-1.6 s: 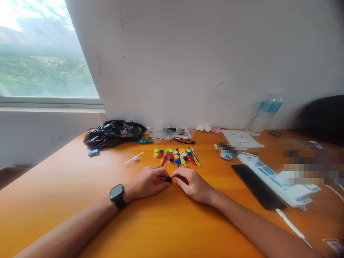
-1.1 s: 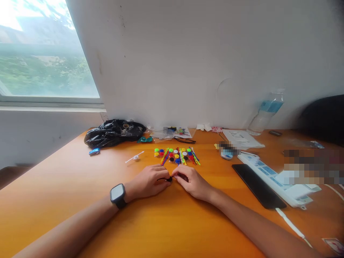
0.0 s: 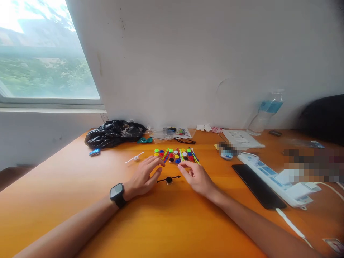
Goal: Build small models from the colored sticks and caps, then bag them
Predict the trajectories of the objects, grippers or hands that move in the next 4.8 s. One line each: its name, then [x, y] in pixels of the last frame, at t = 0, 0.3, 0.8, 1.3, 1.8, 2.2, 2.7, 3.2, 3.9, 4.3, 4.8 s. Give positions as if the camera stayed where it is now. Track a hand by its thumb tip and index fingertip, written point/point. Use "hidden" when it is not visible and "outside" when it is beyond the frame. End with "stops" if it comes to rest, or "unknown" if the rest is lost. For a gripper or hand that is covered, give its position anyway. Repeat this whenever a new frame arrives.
black stick-and-cap model: [169, 180] [169, 180] [169, 180] [169, 180] [169, 180] [169, 180] [169, 180] [168, 181] [154, 174] [146, 170] [135, 165]
white stick-and-cap model: [135, 158] [135, 158] [138, 169] [140, 183] [151, 176] [157, 178] [165, 174] hidden hidden hidden [132, 162]
left hand: [162, 169]/[165, 169] [157, 162]/[161, 163] [145, 157]/[144, 155] [151, 159]/[150, 163] [156, 159]/[155, 163] [162, 163]/[161, 167] [168, 173]/[167, 170] [169, 184]/[178, 179] [154, 173]/[156, 176] [142, 158]/[142, 159] [160, 171]/[167, 165]
right hand: [178, 168]/[177, 170] [184, 158]/[185, 172] [182, 160]/[184, 172] [180, 163]/[182, 174] [179, 166]/[182, 176] [179, 165]/[182, 176] [177, 170]/[181, 180] [178, 170]/[187, 179] [177, 171]/[185, 181] [176, 175]/[180, 182] [174, 181]/[174, 183]

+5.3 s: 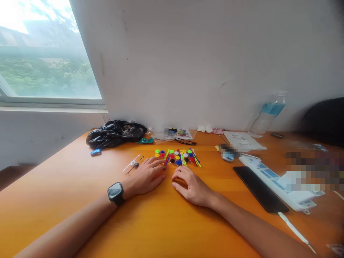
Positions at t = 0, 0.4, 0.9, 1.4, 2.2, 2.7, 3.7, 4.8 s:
red stick: [164, 161] [164, 162] [164, 164] [161, 177] [175, 203] [169, 204] [170, 198] [173, 186]
red cap: [162, 155] [162, 155] [162, 155] [162, 155] hidden hidden [171, 186] [171, 186]
left hand: [165, 175]/[170, 171] [165, 176]/[171, 169] [165, 176]/[170, 169] [166, 175]/[159, 179] [163, 170]/[167, 156] [164, 172]/[169, 159] [168, 181]/[169, 182] [171, 186]/[170, 187]
right hand: [174, 183]/[174, 184] [174, 183]/[174, 184] [175, 184]/[174, 183] [175, 185]/[173, 183] [175, 188]/[173, 190] [178, 194]/[173, 197] [180, 197]/[180, 196] [177, 185]/[174, 187]

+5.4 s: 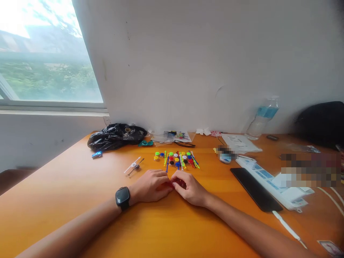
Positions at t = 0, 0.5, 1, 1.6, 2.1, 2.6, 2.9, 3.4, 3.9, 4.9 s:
left hand: [171, 187]/[169, 188] [174, 188]/[172, 184] [174, 188]/[172, 186] [174, 186]/[172, 187] [173, 184]/[169, 189] [173, 184]/[169, 189] [172, 184]/[167, 190] [169, 172]/[169, 177] [165, 166]/[166, 170] [149, 165]/[147, 164]
right hand: [174, 184]/[173, 186] [172, 178]/[174, 176] [171, 180]/[174, 178] [171, 182]/[174, 178] [171, 182]/[174, 179] [172, 182]/[174, 180] [172, 183]/[173, 181] [176, 173]/[179, 175] [181, 165]/[183, 173] [180, 169]/[185, 176]

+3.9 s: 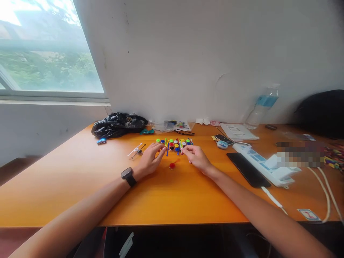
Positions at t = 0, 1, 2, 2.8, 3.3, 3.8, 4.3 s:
black stick-and-cap model: [140, 152] hidden [164, 161] hidden hidden hidden [129, 152]
left hand: [165, 148]/[166, 153] [150, 149]/[149, 149] [171, 159]/[167, 165] [175, 168]/[173, 163] [152, 155]/[158, 153] unknown
right hand: [180, 148]/[182, 156] [179, 152]/[184, 159] [172, 168]/[174, 170] [174, 171]/[169, 170] [175, 168]/[173, 169] stops

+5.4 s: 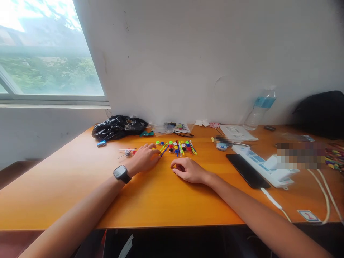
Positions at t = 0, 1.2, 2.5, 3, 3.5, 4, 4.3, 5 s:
yellow stick: [162, 152] [170, 167] [171, 162] [172, 161] [167, 167] [170, 165] stops
left hand: [160, 156]/[161, 155] [168, 172]/[173, 172] [171, 155]/[171, 162] [171, 164]/[171, 166] [173, 170]/[172, 169] [172, 167]/[172, 168] [173, 167]/[172, 169] [172, 163]/[171, 164]
right hand: [175, 170]/[172, 170] [174, 169]/[171, 170] [171, 163]/[172, 165] [172, 162]/[172, 160] [172, 165]/[173, 164] [173, 162]/[175, 164] [172, 163]/[175, 164] [176, 156]/[178, 158]

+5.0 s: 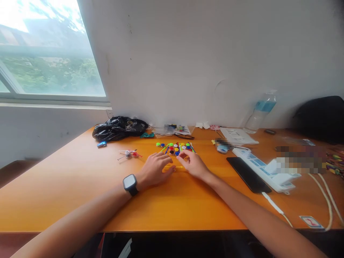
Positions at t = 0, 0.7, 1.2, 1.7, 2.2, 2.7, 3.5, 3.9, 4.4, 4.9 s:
lime green stick: [163, 149] [163, 149] [161, 152] [160, 152] [160, 151] [156, 140] [155, 146] [155, 149] [155, 156] [155, 153]
lime green cap: [158, 144] [158, 144] [158, 144] [158, 144] [158, 144] [158, 144] [158, 144] [158, 146] [158, 154] [158, 155]
left hand: [173, 166]/[172, 166] [159, 155]/[165, 153] [160, 157]/[159, 159] [151, 154]/[151, 160] [153, 154]/[152, 157] [151, 145]/[151, 146] [150, 151]/[150, 153] [149, 154]/[151, 156] [151, 163]/[147, 165] [149, 159]/[150, 161]
right hand: [177, 158]/[179, 160] [181, 151]/[181, 159] [179, 154]/[179, 163] [177, 157]/[179, 164] stops

